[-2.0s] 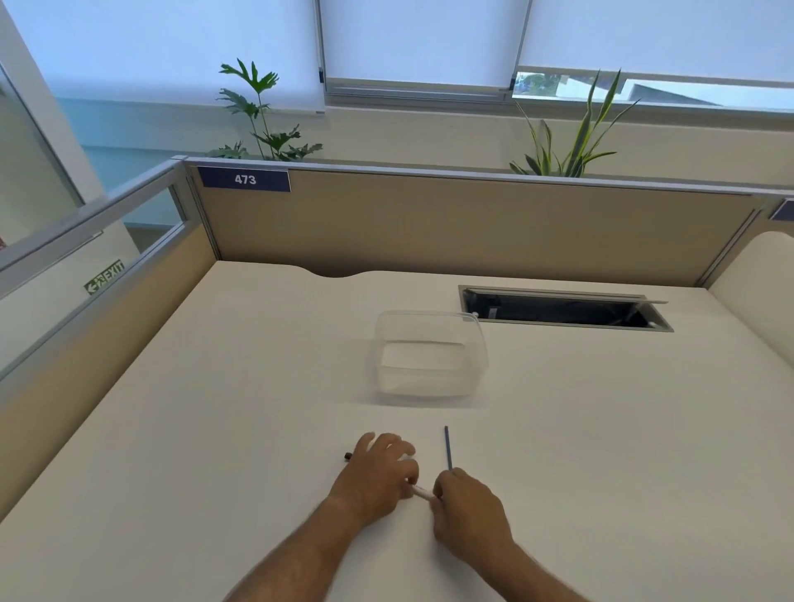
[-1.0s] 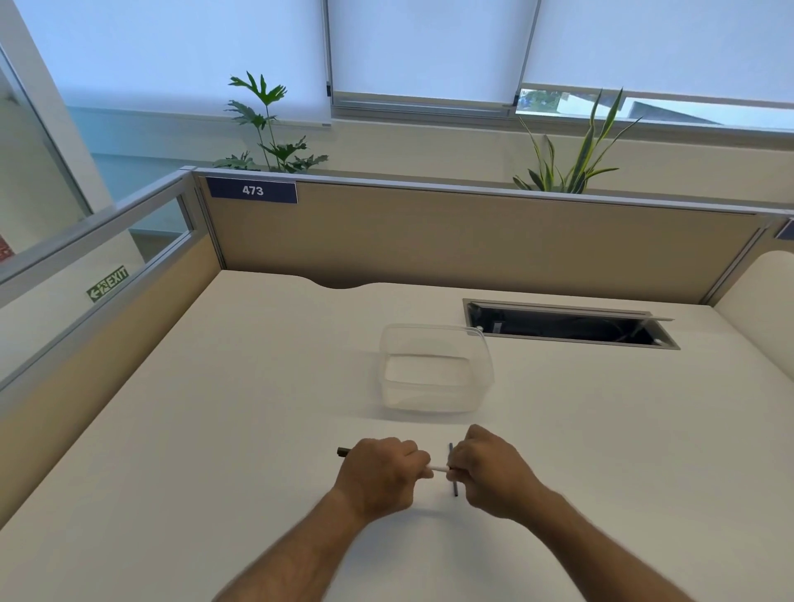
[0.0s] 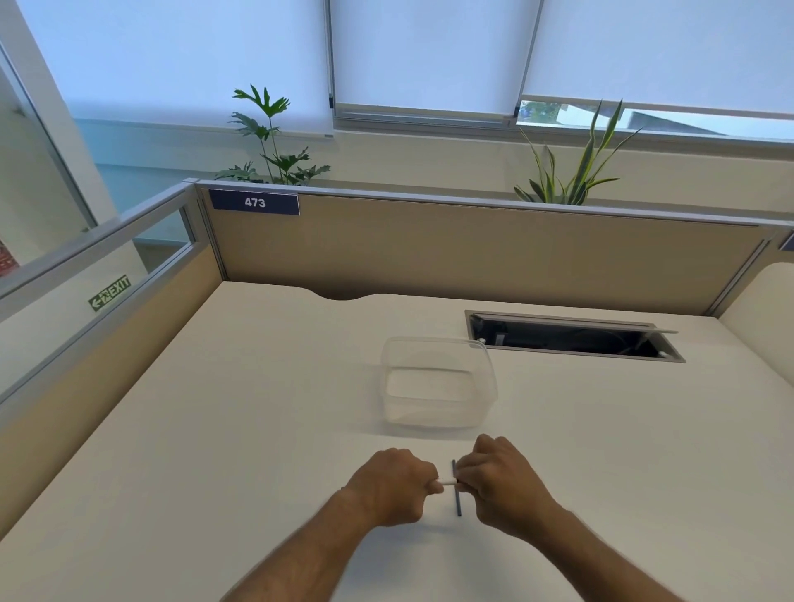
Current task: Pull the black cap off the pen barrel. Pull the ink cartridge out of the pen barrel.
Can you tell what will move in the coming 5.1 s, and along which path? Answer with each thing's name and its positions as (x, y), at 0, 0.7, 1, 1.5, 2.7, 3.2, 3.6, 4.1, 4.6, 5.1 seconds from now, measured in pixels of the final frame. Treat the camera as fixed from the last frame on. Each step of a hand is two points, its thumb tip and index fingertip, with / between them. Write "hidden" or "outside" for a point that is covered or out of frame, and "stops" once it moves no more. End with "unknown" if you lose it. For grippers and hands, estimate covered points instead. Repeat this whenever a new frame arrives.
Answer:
white pen barrel: (422, 483) (413, 483) (413, 483) (411, 483) (407, 480) (404, 475) (402, 471) (417, 455) (409, 424) (418, 450)
black pen cap: hidden hidden hidden (466, 486) hidden (464, 476) (461, 473) (489, 447) (501, 476) (497, 486)
left hand: (435, 479)/(423, 484) (448, 484)/(446, 482) (448, 485)/(452, 485) (444, 480)/(447, 484) (425, 482)/(443, 481) (434, 473)/(450, 474) (429, 467)/(443, 476) (429, 440)/(431, 452) (417, 422)/(413, 422) (417, 413)/(412, 414)
right hand: (465, 491)/(472, 498) (464, 485)/(469, 493) (459, 491)/(469, 490) (453, 495)/(461, 493) (461, 479)/(463, 485) (448, 505)/(452, 448) (463, 471)/(457, 475) (491, 467)/(491, 457) (503, 499)/(506, 497) (454, 489)/(466, 473)

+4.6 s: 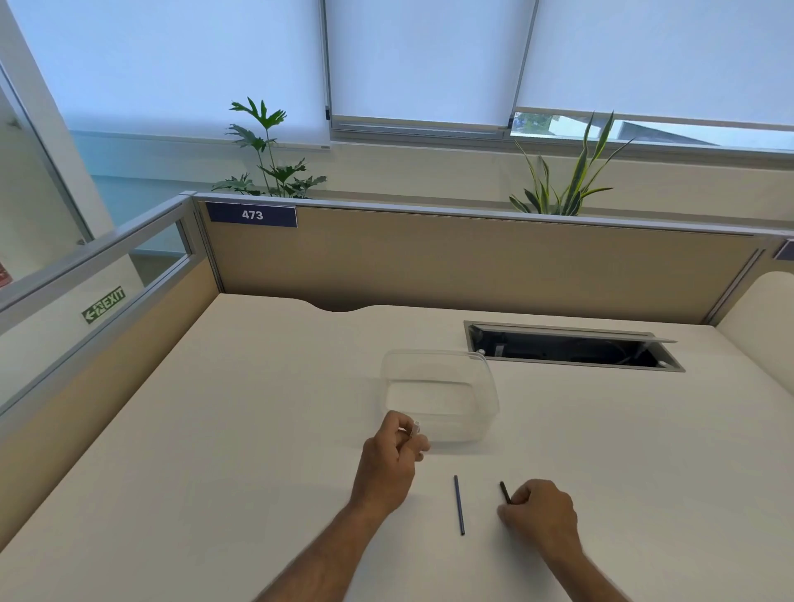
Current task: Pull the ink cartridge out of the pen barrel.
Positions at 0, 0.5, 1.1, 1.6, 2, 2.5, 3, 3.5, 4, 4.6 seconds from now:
white pen barrel: (411, 441) (420, 468) (456, 456) (450, 456) (439, 450) (433, 456) (436, 440) (435, 457) (437, 444) (435, 460)
left hand: (419, 438)/(415, 438) (418, 429)/(413, 430) (428, 458)/(419, 474) (402, 479)/(404, 466) (392, 494)/(370, 449) (391, 494)/(371, 449) (391, 494)/(371, 453) (392, 496)/(370, 455) (391, 494)/(371, 450) (392, 495)/(370, 448)
right hand: (507, 516)/(510, 514) (457, 507)/(469, 490) (484, 447)/(489, 436) (458, 441)/(462, 420) (440, 442)/(447, 421) (433, 449)/(440, 428) (438, 440)/(447, 427) (435, 451)/(441, 441) (440, 441)/(447, 431) (438, 448)/(442, 441)

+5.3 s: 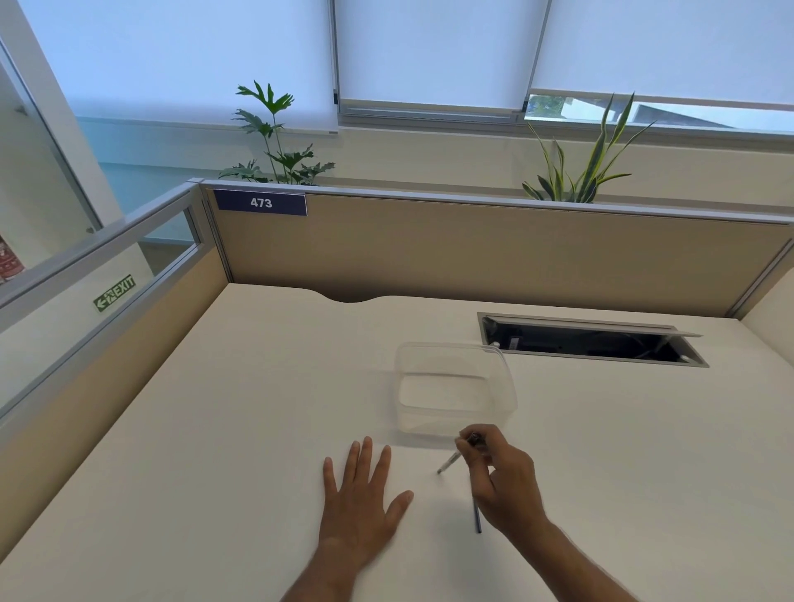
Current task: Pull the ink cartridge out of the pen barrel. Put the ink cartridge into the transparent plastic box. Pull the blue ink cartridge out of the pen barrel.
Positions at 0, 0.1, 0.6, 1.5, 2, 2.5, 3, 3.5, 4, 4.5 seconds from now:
white pen barrel: (457, 456) (457, 455) (457, 451) (453, 433) (428, 430) (435, 440) (412, 414) (419, 421) (422, 423) (424, 426)
short dark ink cartridge: (440, 472) (440, 472) (436, 474) (454, 449) (455, 429) (454, 422) (456, 373) (451, 391) stops
left hand: (407, 495)/(385, 463) (407, 493)/(386, 458) (441, 486)/(429, 454) (460, 442)/(465, 439) (465, 430)/(464, 426) (456, 423)/(461, 422) (415, 420)/(410, 376) (423, 418)/(430, 415) (426, 416)/(433, 422) (428, 421)/(434, 428)
right hand: (463, 446)/(464, 442) (464, 446)/(465, 443) (464, 438)/(466, 433) (492, 451)/(497, 453) (455, 463)/(461, 448) (453, 443)/(451, 446) (468, 388)/(464, 382) (477, 386)/(470, 373) (469, 459)/(483, 461) (474, 513)/(488, 508)

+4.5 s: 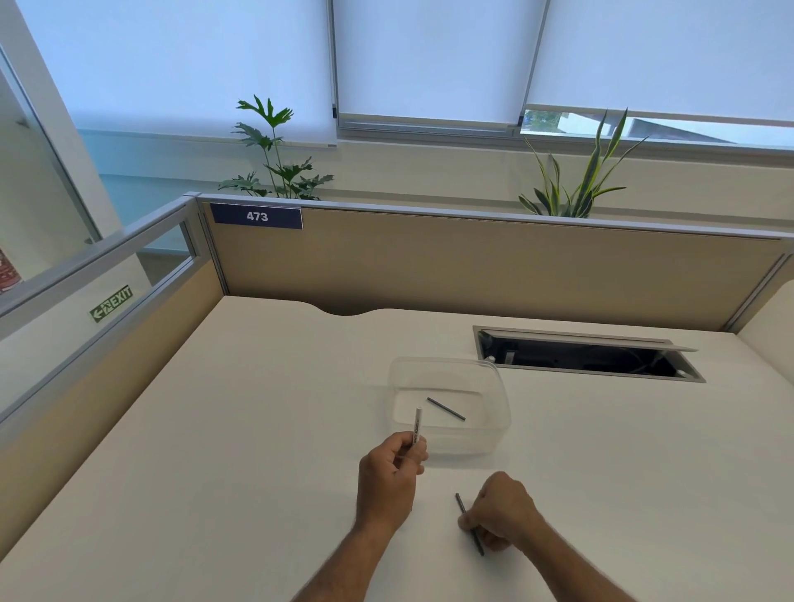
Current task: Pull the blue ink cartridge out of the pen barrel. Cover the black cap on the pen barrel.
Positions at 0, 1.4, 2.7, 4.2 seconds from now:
white pen barrel: (416, 444) (425, 448) (430, 455) (426, 456)
black pen cap: (514, 518) (514, 518) (514, 518) (507, 502)
blue ink cartridge: (470, 524) (471, 404) (456, 418) hidden
left hand: (420, 439)/(426, 447) (429, 451)/(440, 449) (437, 456)/(446, 446) (431, 451)/(439, 460)
right hand: (468, 534)/(482, 529) (468, 405)/(469, 389) (446, 429)/(452, 411) (516, 524)/(523, 523)

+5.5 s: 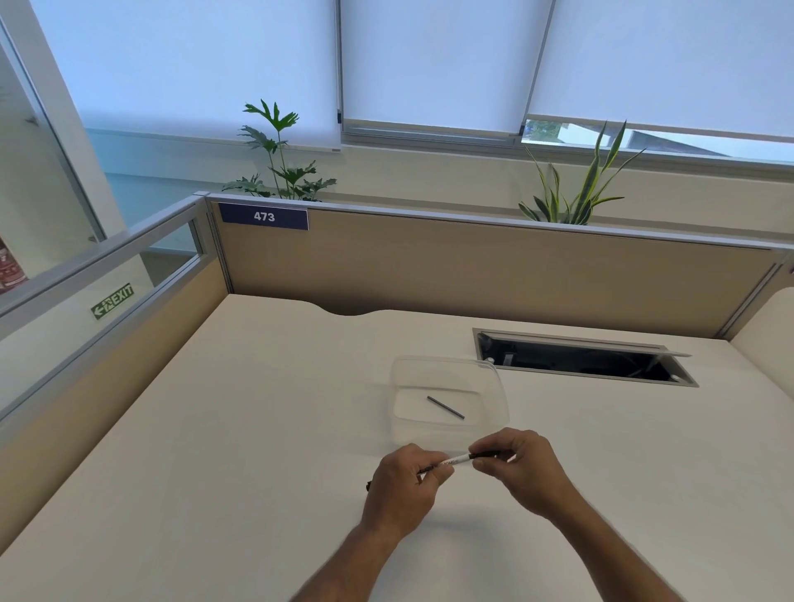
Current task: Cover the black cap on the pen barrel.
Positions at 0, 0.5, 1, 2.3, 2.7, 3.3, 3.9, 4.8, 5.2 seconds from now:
white pen barrel: (428, 468) (429, 472) (431, 474) (443, 486) (445, 489) (436, 479) (439, 473) (440, 474) (447, 480)
left hand: (450, 467)/(453, 455) (453, 470)/(455, 456) (450, 470)/(461, 463) (449, 475)/(455, 491) (448, 479)/(455, 500) (454, 474)/(454, 477) (462, 470)/(461, 466) (461, 474)/(463, 467) (455, 469)/(453, 482)
right hand: (474, 465)/(469, 454) (472, 483)/(468, 454) (475, 476)/(473, 478) (479, 482)/(470, 476) (478, 480)/(472, 485) (479, 474)/(476, 487) (477, 469)/(478, 491) (481, 459)/(506, 507) (489, 458)/(493, 492)

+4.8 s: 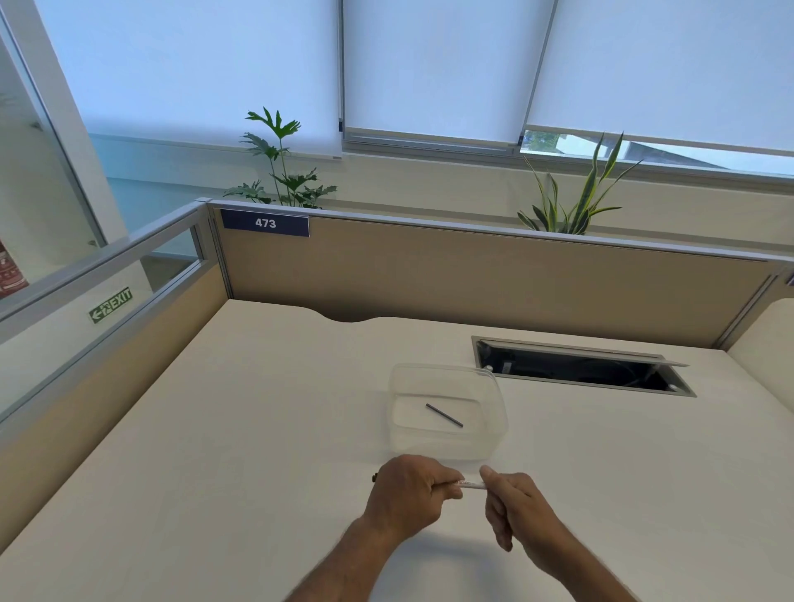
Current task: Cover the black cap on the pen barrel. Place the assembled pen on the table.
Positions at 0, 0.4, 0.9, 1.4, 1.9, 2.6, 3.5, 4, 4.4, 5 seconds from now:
white pen barrel: (439, 483) (445, 488) (448, 493) (449, 485) (450, 499) (449, 500) (443, 487) (448, 497) (437, 483) (460, 476)
left hand: (460, 483)/(462, 476) (454, 478)/(452, 491) (460, 486)/(455, 497) (462, 475)/(457, 484) (457, 485)/(453, 518) (454, 487)/(447, 517) (458, 483)/(449, 488) (455, 485)/(450, 507) (465, 486)/(452, 483) (469, 466)/(467, 481)
right hand: (480, 468)/(505, 517) (488, 466)/(492, 501) (485, 467)/(511, 504) (496, 458)/(496, 497) (487, 473)/(507, 505) (482, 478)/(494, 504) (480, 462)/(495, 505) (480, 472)/(500, 504) (484, 465)/(502, 501) (463, 465)/(456, 464)

